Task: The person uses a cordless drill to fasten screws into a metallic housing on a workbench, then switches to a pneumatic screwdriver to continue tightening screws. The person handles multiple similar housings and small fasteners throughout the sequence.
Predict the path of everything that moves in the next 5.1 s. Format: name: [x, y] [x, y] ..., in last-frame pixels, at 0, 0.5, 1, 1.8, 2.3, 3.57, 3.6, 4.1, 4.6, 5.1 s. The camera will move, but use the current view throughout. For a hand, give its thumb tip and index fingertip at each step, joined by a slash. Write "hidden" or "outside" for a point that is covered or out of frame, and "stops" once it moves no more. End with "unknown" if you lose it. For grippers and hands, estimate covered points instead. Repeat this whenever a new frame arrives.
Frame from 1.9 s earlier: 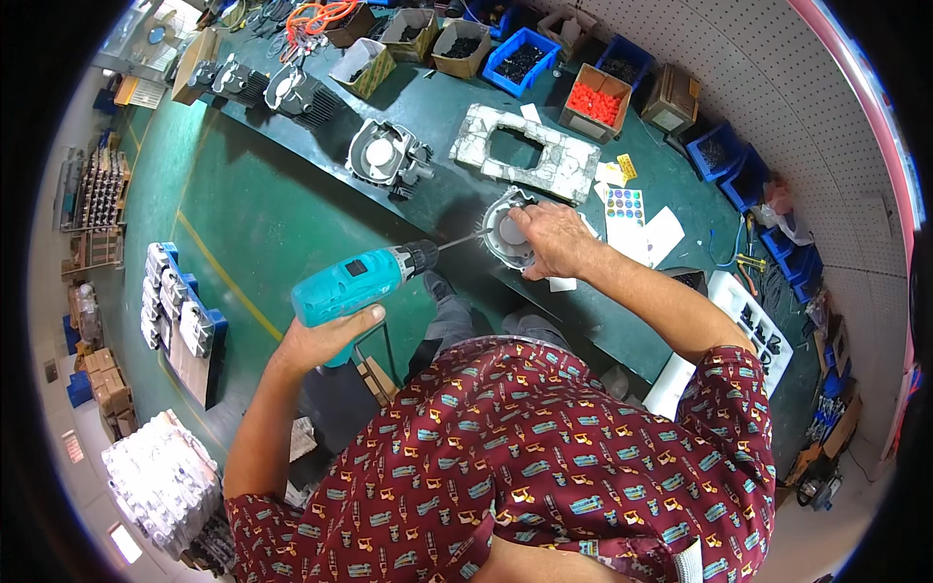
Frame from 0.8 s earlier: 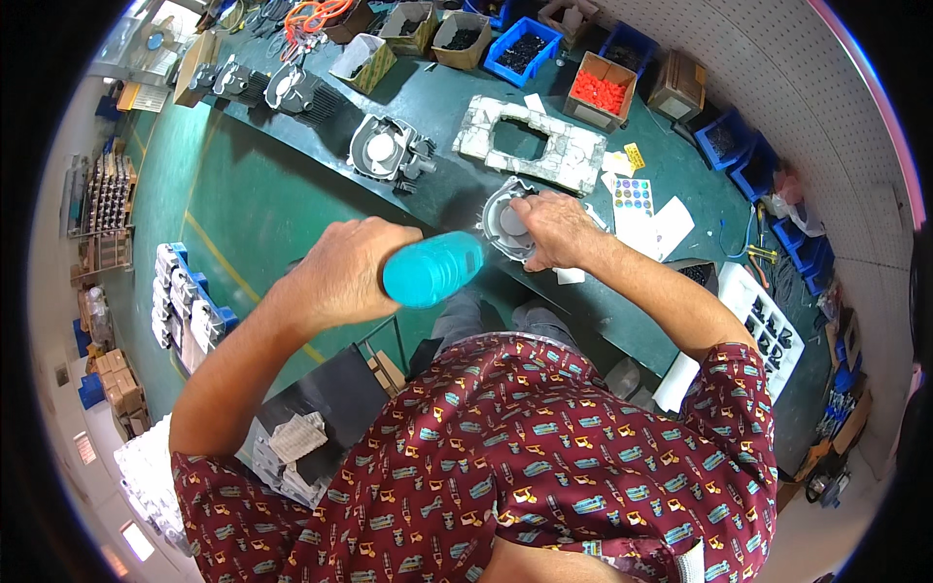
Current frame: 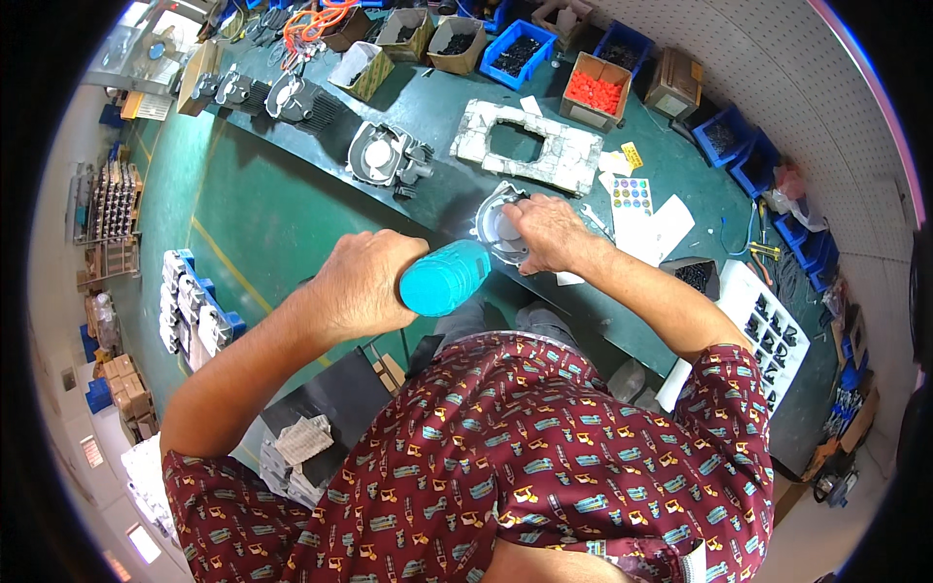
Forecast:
teal cordless drill: [443, 278] [391, 261] [360, 273] [346, 281] [385, 286] [381, 235] [381, 239] [385, 260] [373, 256] [381, 291]
left hand: [418, 295]/[420, 274] [407, 295]/[390, 280] [388, 303]/[386, 276] [374, 310]/[372, 284] [406, 308]/[400, 294] [404, 266]/[398, 235] [405, 271]/[399, 242] [414, 291]/[411, 267] [402, 289]/[404, 270] [402, 319]/[400, 296]
right hand: [530, 265]/[515, 216] [530, 232]/[523, 200] [542, 196]/[533, 185] [523, 197]/[511, 194] [526, 208]/[526, 185] [569, 184]/[563, 171] [572, 186]/[565, 173] [567, 200]/[558, 191] [563, 210]/[548, 205] [539, 223]/[546, 190]

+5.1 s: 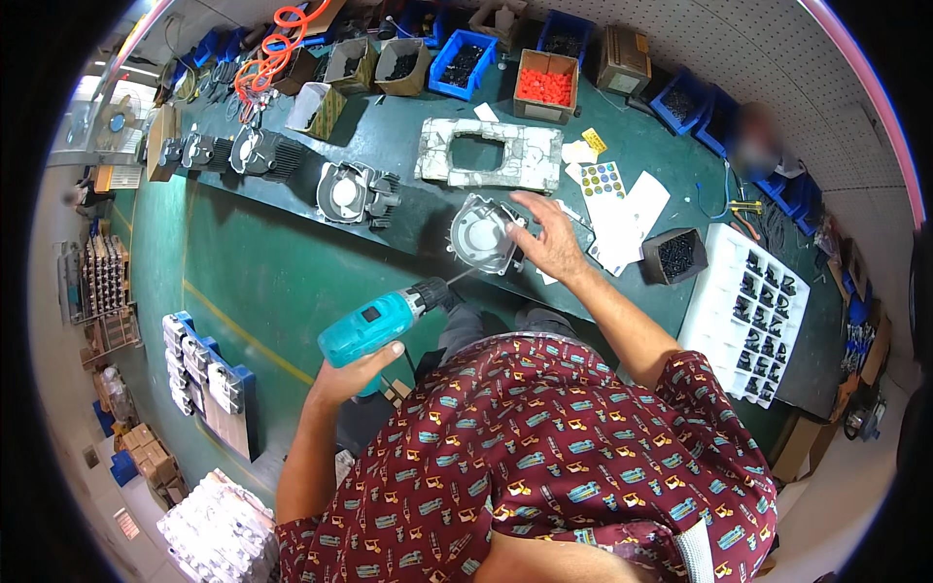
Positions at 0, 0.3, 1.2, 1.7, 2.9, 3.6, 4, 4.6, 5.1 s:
teal cordless drill: [373, 325] [386, 327] [467, 303] [342, 310] [235, 324] [226, 298] [207, 265] [230, 228] [223, 203]
handful of small black screws: hidden hidden hidden hidden hidden [323, 110] [325, 110] [362, 184] [362, 176]
left hand: [398, 348]/[392, 326] [412, 352]/[403, 329] [463, 336]/[448, 308] [361, 336]/[354, 318] [254, 331]/[246, 312] [242, 301]/[240, 296] [222, 272]/[221, 262] [242, 248]/[245, 230] [231, 228]/[244, 208]
right hand: [513, 229]/[514, 195] [510, 229]/[506, 205] [503, 225]/[497, 206] [519, 234]/[526, 207] [343, 127]/[333, 123] [319, 106]/[317, 104] [316, 101]/[315, 100] [360, 164]/[361, 163] [357, 158]/[359, 159]

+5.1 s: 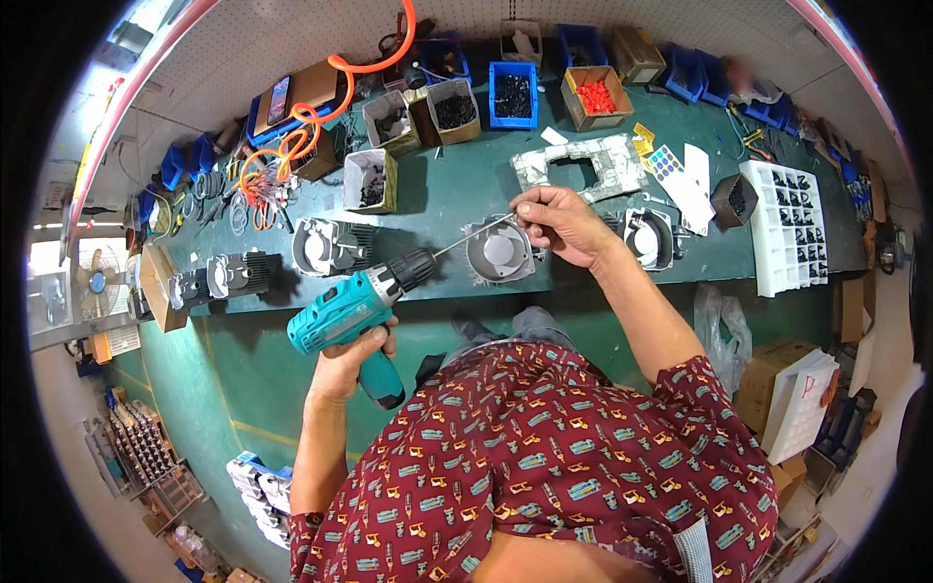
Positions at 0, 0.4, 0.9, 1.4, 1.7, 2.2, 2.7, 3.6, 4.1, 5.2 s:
teal cordless drill: [350, 310] [356, 324] [380, 298] [465, 214] [456, 213] [385, 284] [355, 325] [399, 392] [428, 383] [453, 370]
handful of small black screws: [531, 224] [533, 211] hidden hidden hidden [547, 214] [523, 244] hidden hidden hidden
left hand: [383, 336]/[381, 308] [388, 340]/[384, 320] [408, 319]/[405, 303] [447, 250]/[444, 220] [450, 255]/[444, 225] [416, 313]/[413, 276] [390, 348]/[386, 321] [431, 399]/[421, 386] [456, 387]/[443, 375] [467, 380]/[447, 373]
right hand: [521, 207]/[514, 208] [524, 196]/[519, 196] [514, 203]/[514, 200] [503, 211]/[500, 205] [500, 208]/[498, 202] [540, 198]/[535, 196] [515, 224]/[515, 234] [497, 262]/[478, 211] [504, 259]/[485, 224] [501, 260]/[489, 227]

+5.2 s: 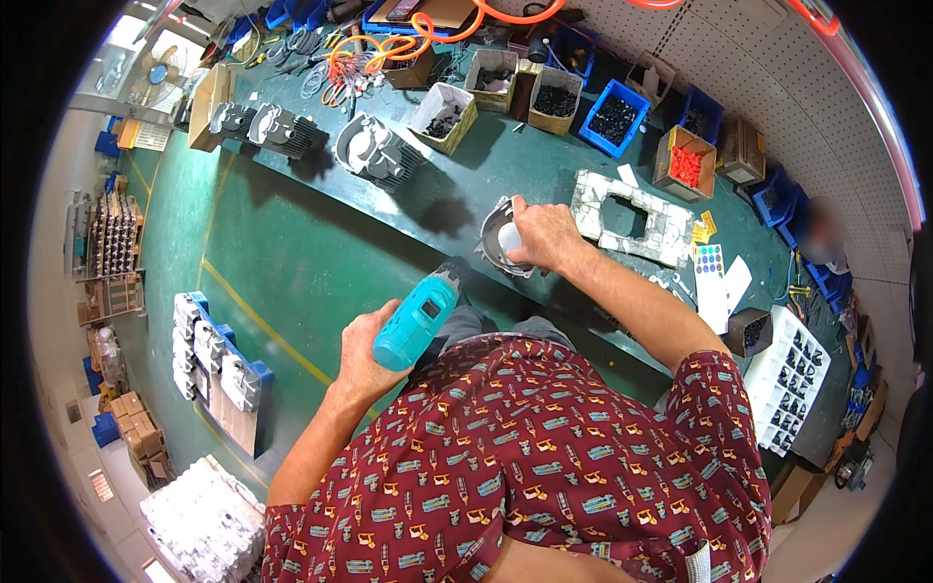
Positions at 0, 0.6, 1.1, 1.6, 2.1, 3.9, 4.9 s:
teal cordless drill: [417, 319] [439, 213] [445, 222] [392, 267] [371, 282] [456, 288] [416, 263]
handful of small black screws: hidden hidden hidden [565, 238] [560, 258] hidden [592, 241]
left hand: [424, 335]/[410, 318] [429, 258]/[428, 226] [439, 268]/[430, 234] [412, 297]/[417, 264] [396, 315]/[396, 291] [426, 297]/[433, 277] [441, 300]/[443, 270]
right hand: [521, 249]/[527, 215] [515, 257]/[524, 219] [516, 256]/[526, 210] [564, 219]/[554, 217] [552, 237]/[547, 230] [534, 227]/[540, 221] [590, 220]/[581, 218]

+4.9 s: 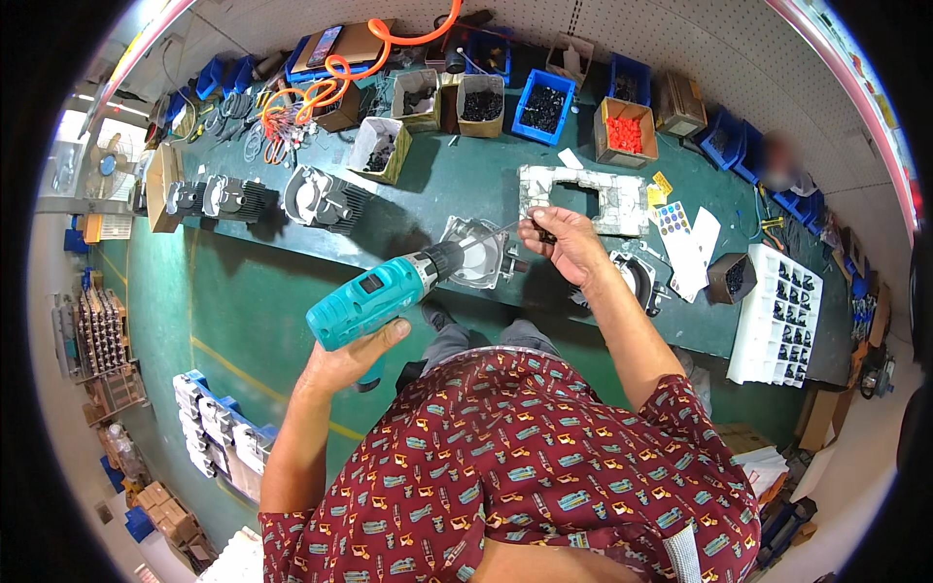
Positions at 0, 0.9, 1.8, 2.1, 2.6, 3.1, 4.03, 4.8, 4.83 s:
teal cordless drill: [373, 299] [380, 323] [389, 332] [489, 304] [491, 303] [320, 253] [268, 217] [240, 215] [237, 218]
handful of small black screws: [544, 233] [527, 240] hidden hidden hidden hidden [383, 205] [355, 168] [357, 169]
left hand: [405, 328]/[401, 299] [408, 351]/[401, 328] [406, 356]/[396, 342] [459, 325]/[448, 307] [461, 332]/[450, 308] [331, 279]/[331, 257] [266, 230]/[274, 225] [247, 239]/[253, 222] [246, 241]/[251, 223]
right hand: [537, 213]/[528, 213] [523, 217]/[515, 223] [486, 240]/[497, 229] [496, 237]/[508, 231] [495, 239]/[506, 232] [548, 211]/[543, 206] [387, 197]/[387, 187] [355, 155]/[359, 150] [356, 155]/[360, 150]

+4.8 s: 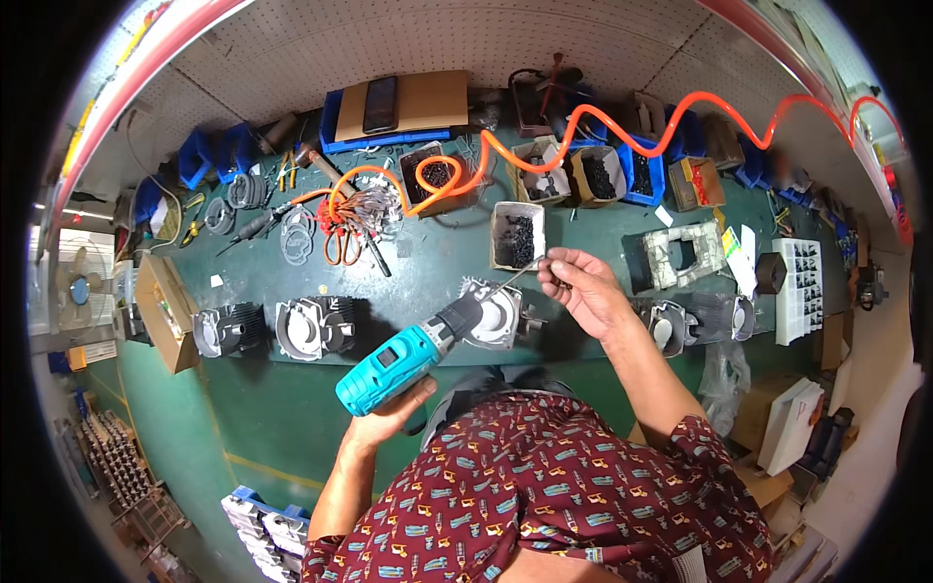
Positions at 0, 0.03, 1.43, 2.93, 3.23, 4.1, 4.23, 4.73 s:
teal cordless drill: [398, 363] [398, 368] [377, 372] [470, 296] [413, 338] [339, 380] [337, 379] [347, 401]
handful of small black screws: [558, 278] [562, 280] hidden hidden [540, 284] [509, 306] [506, 307] hidden
left hand: [433, 392]/[426, 367] [433, 395]/[426, 370] [405, 393]/[401, 375] [476, 348]/[476, 307] [444, 377]/[438, 328] [374, 406]/[373, 387] [368, 405]/[369, 387] [380, 425]/[375, 402]
right hand: [558, 265]/[550, 255] [559, 265]/[551, 256] [507, 290]/[512, 275] [502, 294]/[491, 277] [536, 279]/[526, 264] [506, 292]/[494, 280] [502, 294]/[490, 282] [484, 304]/[477, 286]

